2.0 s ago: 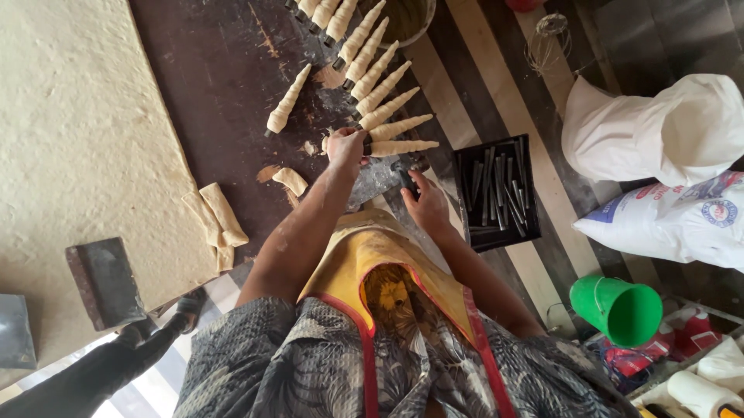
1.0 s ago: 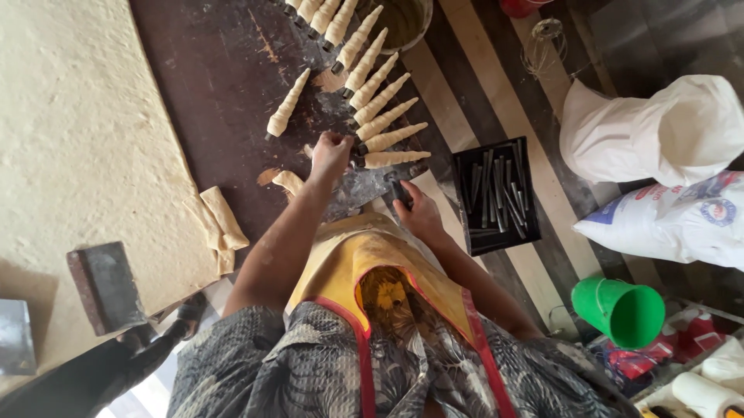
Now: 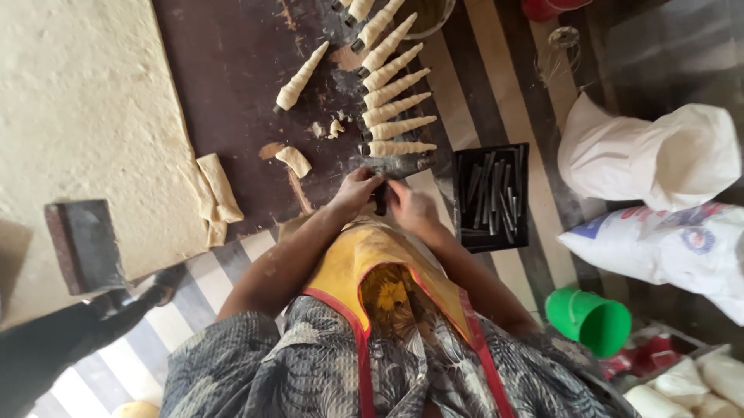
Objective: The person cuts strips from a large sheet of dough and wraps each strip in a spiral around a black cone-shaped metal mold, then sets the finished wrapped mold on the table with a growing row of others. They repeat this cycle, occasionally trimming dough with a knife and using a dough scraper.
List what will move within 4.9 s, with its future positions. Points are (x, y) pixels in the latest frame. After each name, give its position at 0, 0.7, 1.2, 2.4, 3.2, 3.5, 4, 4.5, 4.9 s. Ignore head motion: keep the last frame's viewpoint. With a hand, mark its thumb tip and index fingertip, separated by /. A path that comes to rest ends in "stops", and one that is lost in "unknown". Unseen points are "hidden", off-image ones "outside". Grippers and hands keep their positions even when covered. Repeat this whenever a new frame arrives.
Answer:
long black-handled knife: (379, 186) (371, 173) (372, 166) (304, 120) (309, 120) (258, 104) (265, 56) (290, 32) (290, 32)
dough strip: (220, 187) (220, 187) (220, 187) (220, 187) (220, 187) (220, 187) (220, 187) (220, 187) (226, 166)
left hand: (381, 176)/(382, 177) (376, 179)/(370, 171) (377, 178)/(371, 170) (316, 196)/(305, 186) (305, 192)/(293, 178) (271, 155)/(258, 140) (268, 106)/(259, 82) (172, 200)/(166, 191) (20, 165)/(4, 158)
right hand: (386, 202)/(391, 174) (356, 138)/(360, 133) (356, 93)/(360, 61) (365, 128)/(367, 99) (366, 169)/(357, 152) (363, 149)/(367, 126) (362, 164)/(357, 150) (237, 183)/(236, 176) (230, 158)/(237, 153)

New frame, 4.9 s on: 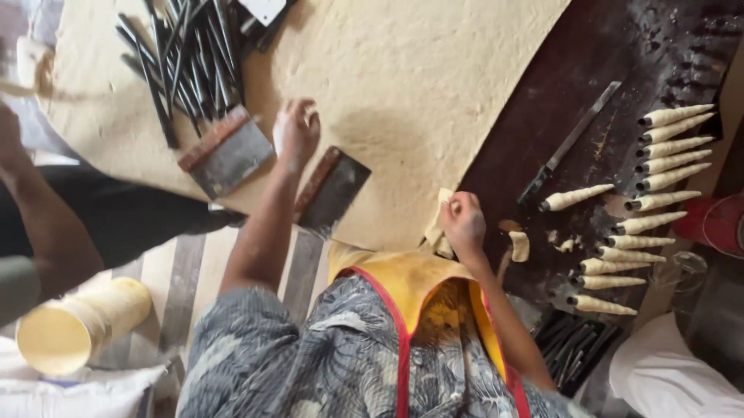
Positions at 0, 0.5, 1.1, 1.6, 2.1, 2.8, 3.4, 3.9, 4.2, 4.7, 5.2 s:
black cone mold: hidden hidden (414, 159) (453, 219) (452, 212) (462, 217) (470, 220) (461, 222) (460, 220) (459, 225) (446, 213)
dough strip: (445, 209) (469, 215) (462, 218) (473, 236) (478, 233) (480, 236) (485, 230) (493, 234) (493, 238) (481, 241) (485, 242)
left hand: (314, 112)/(311, 102) (273, 44)/(260, 19) (382, 174)/(388, 165) (430, 222)/(437, 213) (434, 218)/(442, 206) (441, 227)/(447, 213) (449, 221)/(459, 230) (444, 215)/(456, 225) (440, 230)/(448, 222) (445, 220)/(457, 233) (429, 221)/(441, 207)
right hand: (445, 202)/(453, 202) (488, 214)/(483, 201) (471, 206)/(465, 201) (471, 219)/(470, 212) (475, 218)/(472, 211) (491, 217)/(482, 206) (496, 213)/(491, 198) (501, 218)/(494, 203) (494, 220)/(487, 208) (482, 218)/(479, 212) (481, 223)/(478, 211)

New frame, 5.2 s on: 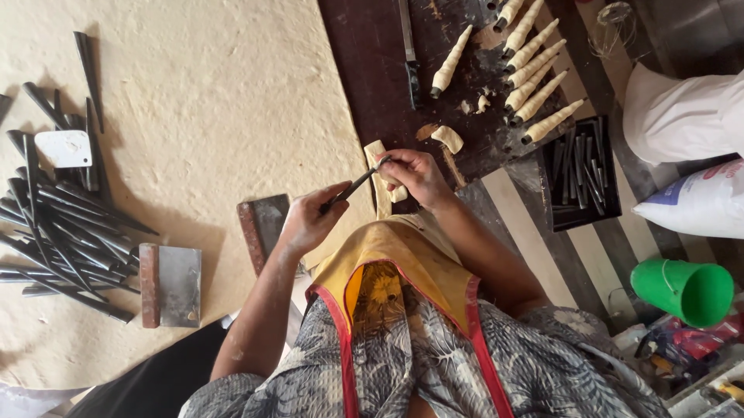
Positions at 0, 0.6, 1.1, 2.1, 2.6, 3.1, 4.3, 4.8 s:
black cone mold: (353, 186) (358, 199) (356, 180) (373, 185) (373, 180) (375, 174) (387, 157) (393, 158)
dough strip: (393, 183) (390, 176) (385, 169) (388, 167) (386, 165) (387, 160) (395, 148) (397, 155)
left hand: (346, 206)/(346, 185) (346, 205)/(352, 196) (342, 202)/(342, 183) (359, 196)/(375, 196) (357, 194)/(367, 195) (354, 190)/(359, 194) (354, 177)/(361, 178) (348, 176)/(357, 179)
right hand: (389, 165)/(379, 159) (387, 156)/(377, 147) (397, 152)/(387, 137) (390, 161)/(375, 156) (388, 166)/(374, 157) (390, 165)/(376, 158) (386, 167)/(377, 153) (383, 173)/(374, 153)

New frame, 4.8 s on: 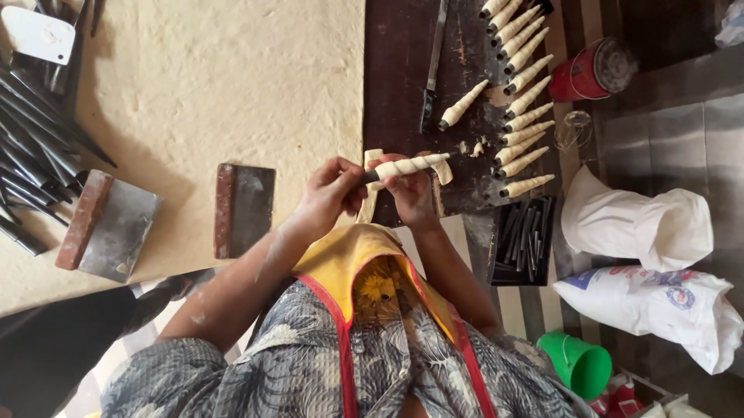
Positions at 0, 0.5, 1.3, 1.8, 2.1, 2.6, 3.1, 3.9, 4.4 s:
black cone mold: (401, 168) (403, 162) (408, 164) (409, 165) (411, 158) (409, 155) (398, 152) (363, 176) (371, 148)
dough strip: (406, 167) (405, 160) (408, 164) (409, 165) (411, 158) (409, 155) (398, 152) (363, 176) (371, 148)
left hand: (353, 171)/(359, 177) (356, 171)/(356, 172) (356, 172)/(357, 173) (357, 169)/(358, 169) (358, 169)/(356, 167) (357, 170)/(354, 168) (349, 168)/(347, 167) (337, 177)/(334, 161) (374, 169)/(364, 148)
right hand: (388, 180)/(384, 158) (384, 178)/(380, 155) (378, 180)/(380, 158) (374, 179)/(375, 158) (375, 176)/(374, 152) (372, 179)/(371, 154) (366, 177)/(363, 159) (343, 196)/(339, 191) (363, 178)/(357, 173)

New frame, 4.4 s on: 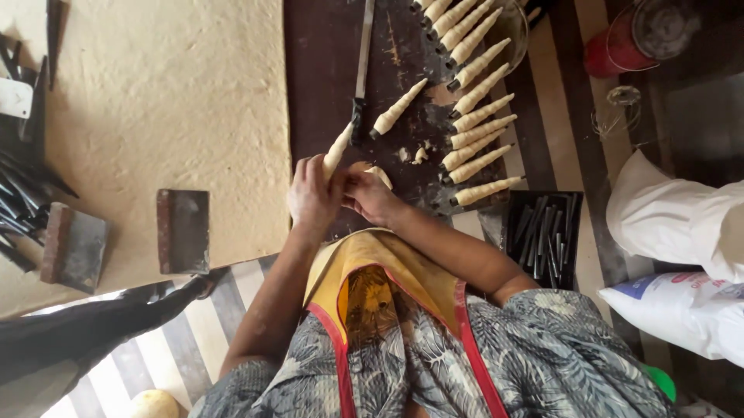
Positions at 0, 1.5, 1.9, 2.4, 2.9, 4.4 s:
black cone mold: (335, 154) (368, 120) stops
black cone mold: hidden hidden hidden hidden outside (237, 204)
dough strip: (335, 154) (368, 120) stops
dough strip: hidden (255, 233) (240, 222) (196, 209) (214, 195) (151, 239)
left hand: (340, 174)/(325, 155) (164, 228)/(163, 227) outside outside outside (220, 220)/(225, 209)
right hand: (338, 185)/(333, 181) (321, 204)/(323, 191) (323, 185)/(328, 176) (295, 195)/(293, 172) (306, 173)/(304, 170) (265, 189)/(260, 184)

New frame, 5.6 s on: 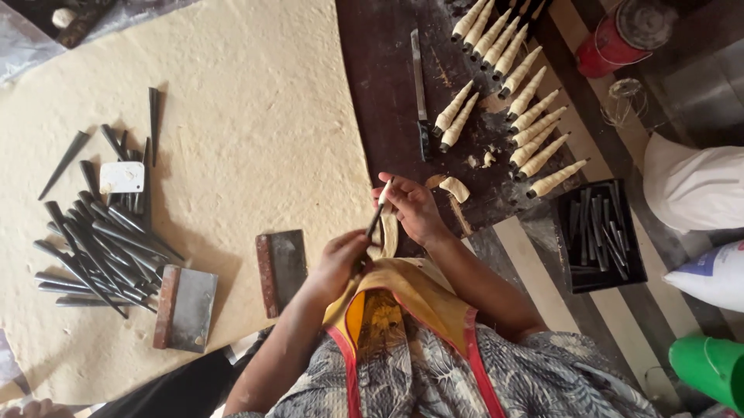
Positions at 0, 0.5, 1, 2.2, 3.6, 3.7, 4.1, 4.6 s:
black cone mold: (377, 212) (375, 212) (375, 213) (382, 198) (398, 206) (401, 199) (405, 204) (406, 196)
dough strip: (388, 221) (388, 212) (388, 205) (394, 192) (405, 203) (407, 196) (408, 203) (408, 196)
left hand: (363, 238)/(374, 235) (362, 225)/(376, 222) (357, 225)/(361, 227) (347, 213)/(352, 204) (365, 217)/(364, 213) (361, 212)/(369, 209) (365, 215)/(364, 211) (365, 214)/(362, 211)
right hand: (392, 190)/(381, 176) (386, 191)/(375, 183) (386, 196)/(376, 188) (387, 202)/(380, 188) (387, 215)/(382, 198) stops

